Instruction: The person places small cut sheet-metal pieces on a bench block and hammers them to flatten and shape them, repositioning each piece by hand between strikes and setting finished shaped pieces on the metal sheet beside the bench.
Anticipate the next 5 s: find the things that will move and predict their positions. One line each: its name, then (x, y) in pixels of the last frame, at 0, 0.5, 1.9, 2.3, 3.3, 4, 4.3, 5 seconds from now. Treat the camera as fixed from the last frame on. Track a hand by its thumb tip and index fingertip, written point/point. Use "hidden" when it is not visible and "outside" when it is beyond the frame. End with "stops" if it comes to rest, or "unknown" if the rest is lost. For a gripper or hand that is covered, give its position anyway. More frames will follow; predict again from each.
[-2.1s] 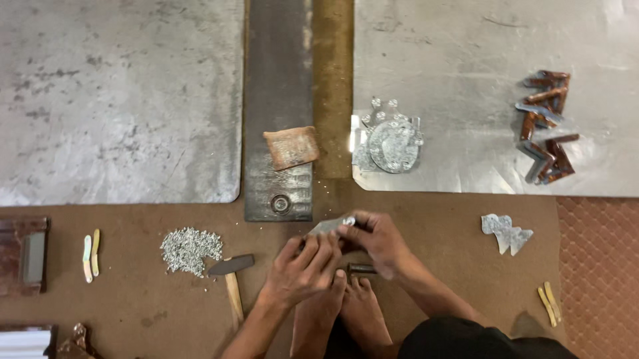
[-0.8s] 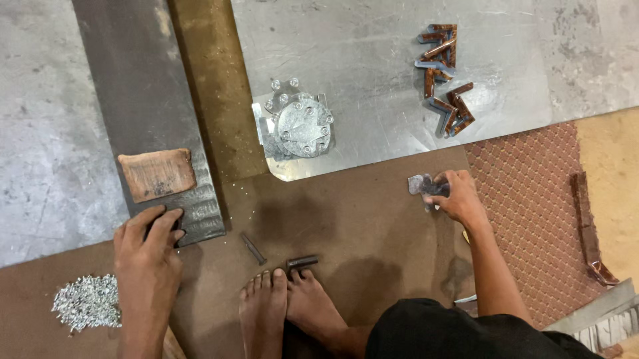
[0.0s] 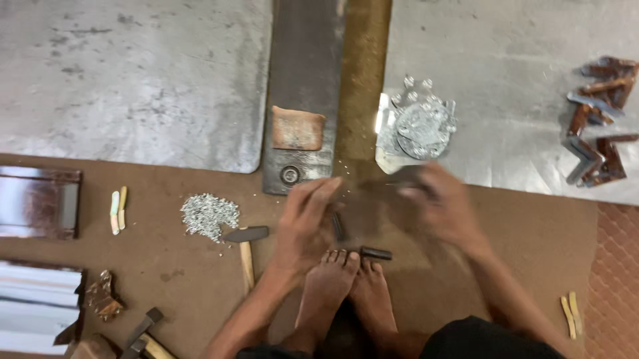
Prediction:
hourglass-shaped sheet-metal pieces: (407, 177) (256, 165) (285, 215) (291, 218) (269, 153) (272, 162) (270, 162) (267, 163)
thick cylindrical steel punch: (375, 253) (375, 253) (375, 253) (375, 253) (335, 161) (338, 154) (304, 142) (287, 154)
left hand: (328, 209)/(334, 185) (275, 169)/(273, 146) (293, 241)/(287, 206) (294, 222)/(295, 218) (281, 165)/(281, 160) (281, 174)/(278, 169) (280, 173)/(278, 167) (251, 263)/(239, 256)
right hand: (408, 191)/(416, 189) (304, 161)/(291, 138) (337, 189)/(330, 168) (338, 197)/(328, 173) (307, 167)/(313, 163) (316, 158)/(325, 157) (309, 149)/(305, 139) (286, 157)/(285, 150)

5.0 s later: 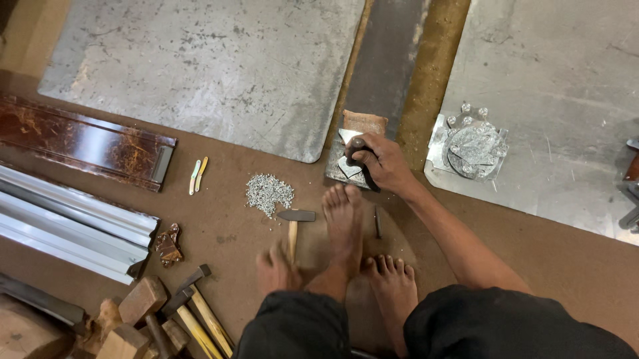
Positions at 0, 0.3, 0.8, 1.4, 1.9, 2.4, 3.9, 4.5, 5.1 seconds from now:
thick cylindrical steel punch: (355, 148) (354, 150) hidden hidden (351, 163) (358, 155) (355, 158) (353, 162) hidden
wooden-handled cross-peen hammer: (294, 234) (294, 234) (311, 190) (326, 181) (325, 193) (314, 210) (323, 208) (328, 197) (330, 178)
left hand: (297, 245)/(288, 237) (291, 273)/(279, 263) (279, 241)/(266, 220) (284, 233)/(281, 211) (288, 231)/(284, 221) (290, 231)/(280, 222) (289, 225)/(283, 217) (289, 231)/(286, 224) (287, 243)/(287, 228)
right hand: (353, 152)/(351, 147) (351, 154)/(351, 148) (358, 161)/(356, 154) (358, 164)/(348, 154) (360, 168)/(352, 154) (358, 178)/(356, 156) (358, 168)/(351, 155) (361, 171)/(354, 153) (365, 161)/(355, 151)

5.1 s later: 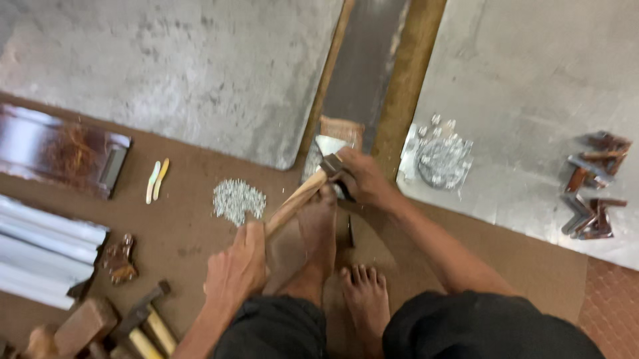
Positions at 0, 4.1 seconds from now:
left hand: (259, 255)/(258, 239) (340, 181)/(340, 153)
right hand: (340, 169)/(331, 158) (362, 134)/(365, 125)

